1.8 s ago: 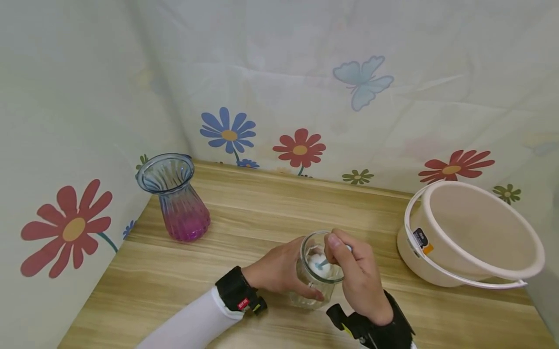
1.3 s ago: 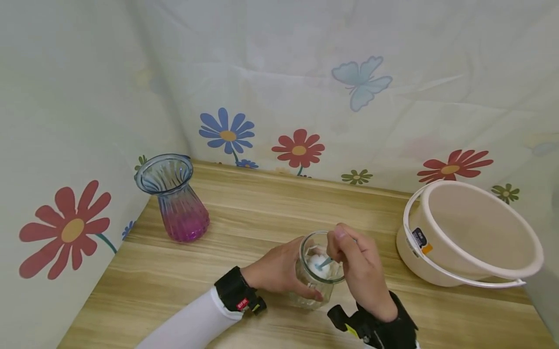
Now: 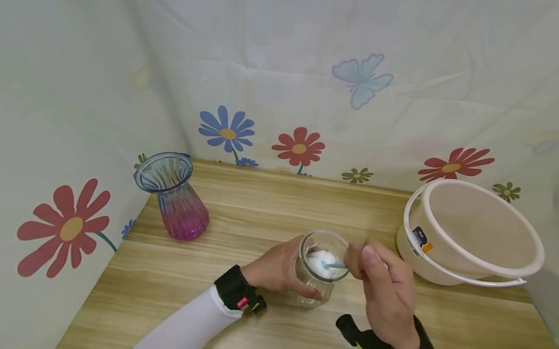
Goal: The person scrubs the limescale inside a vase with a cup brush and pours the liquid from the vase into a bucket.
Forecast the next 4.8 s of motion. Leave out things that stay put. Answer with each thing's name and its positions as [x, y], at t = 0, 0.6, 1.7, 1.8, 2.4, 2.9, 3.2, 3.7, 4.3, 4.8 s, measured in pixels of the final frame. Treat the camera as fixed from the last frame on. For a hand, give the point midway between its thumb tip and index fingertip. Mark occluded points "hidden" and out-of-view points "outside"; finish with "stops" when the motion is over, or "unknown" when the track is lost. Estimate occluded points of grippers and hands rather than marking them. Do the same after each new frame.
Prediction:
cup brush with blue handle and white sponge head: [340, 266] [331, 261] [337, 254] [337, 254] [338, 269] [333, 269] [333, 266] [335, 263] [335, 256] [343, 258]
right hand: [368, 261] [340, 241] [365, 227] [366, 227] [369, 265] [340, 244] [342, 237] [348, 233] [358, 234] [373, 226]

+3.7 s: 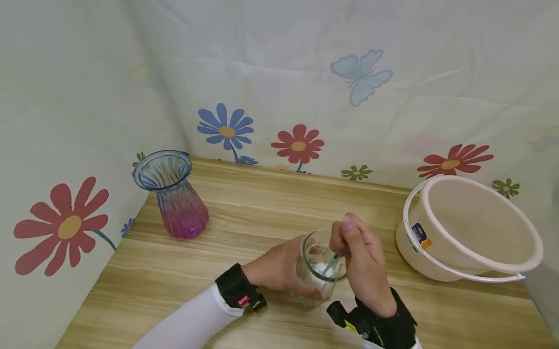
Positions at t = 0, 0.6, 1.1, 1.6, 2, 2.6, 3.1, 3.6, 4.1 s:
cup brush with blue handle and white sponge head: [335, 260] [334, 253] [343, 255] [343, 256] [333, 257] [329, 260] [333, 256] [352, 255] [329, 261]
right hand: [348, 230] [357, 230] [373, 223] [377, 223] [348, 221] [338, 225] [358, 227] [412, 233] [354, 236]

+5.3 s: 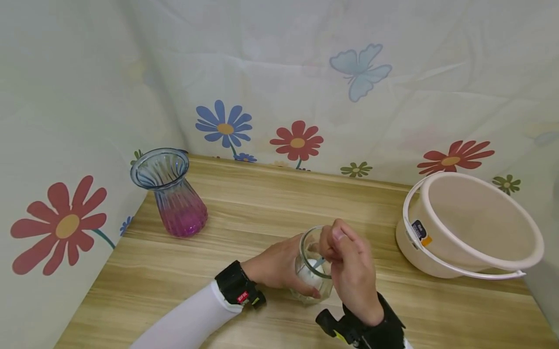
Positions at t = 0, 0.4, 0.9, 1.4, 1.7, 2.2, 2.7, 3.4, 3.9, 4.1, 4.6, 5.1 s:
cup brush with blue handle and white sponge head: [321, 261] [328, 256] [354, 252] [328, 254] [319, 256] [318, 257] [324, 254] [353, 252] [331, 253] [326, 253] [317, 256] [320, 255]
right hand: [339, 239] [359, 236] [421, 234] [363, 231] [344, 233] [338, 237] [352, 237] [420, 236] [370, 233] [356, 234] [331, 240] [337, 235]

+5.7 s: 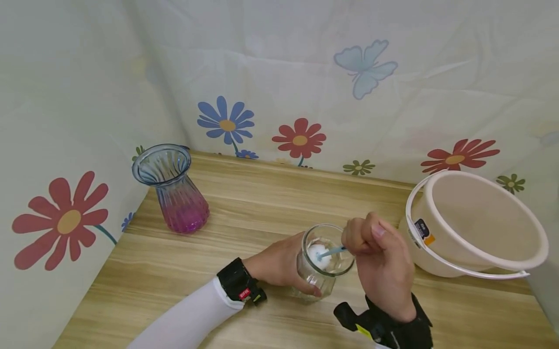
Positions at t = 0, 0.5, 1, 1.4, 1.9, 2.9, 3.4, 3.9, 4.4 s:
cup brush with blue handle and white sponge head: [337, 250] [356, 252] [341, 250] [327, 254] [316, 257] [349, 252] [340, 251] [333, 249] [321, 250]
right hand: [376, 235] [425, 243] [393, 237] [364, 236] [333, 240] [404, 242] [390, 242] [369, 237] [344, 240]

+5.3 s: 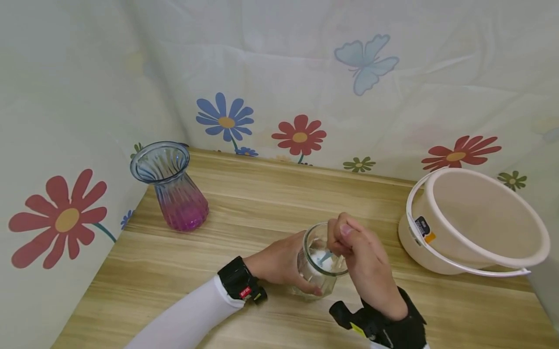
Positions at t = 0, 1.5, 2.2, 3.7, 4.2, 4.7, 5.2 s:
cup brush with blue handle and white sponge head: [329, 254] [334, 246] [339, 255] [345, 249] [341, 248] [338, 256] [357, 257]
right hand: [346, 235] [349, 232] [351, 231] [366, 227] [356, 224] [365, 228] [416, 244]

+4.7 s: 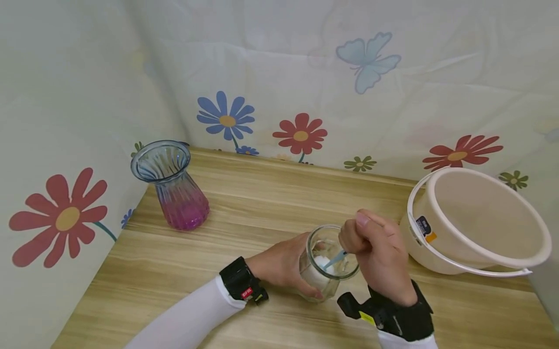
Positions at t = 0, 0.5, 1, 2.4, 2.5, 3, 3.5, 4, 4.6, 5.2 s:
cup brush with blue handle and white sponge head: [340, 256] [359, 258] [357, 259] [342, 252] [344, 252] [356, 254] [351, 258] [337, 260] [340, 256] [359, 256]
right hand: [367, 228] [418, 245] [402, 239] [370, 227] [378, 228] [401, 230] [377, 229] [340, 229] [371, 231] [423, 236]

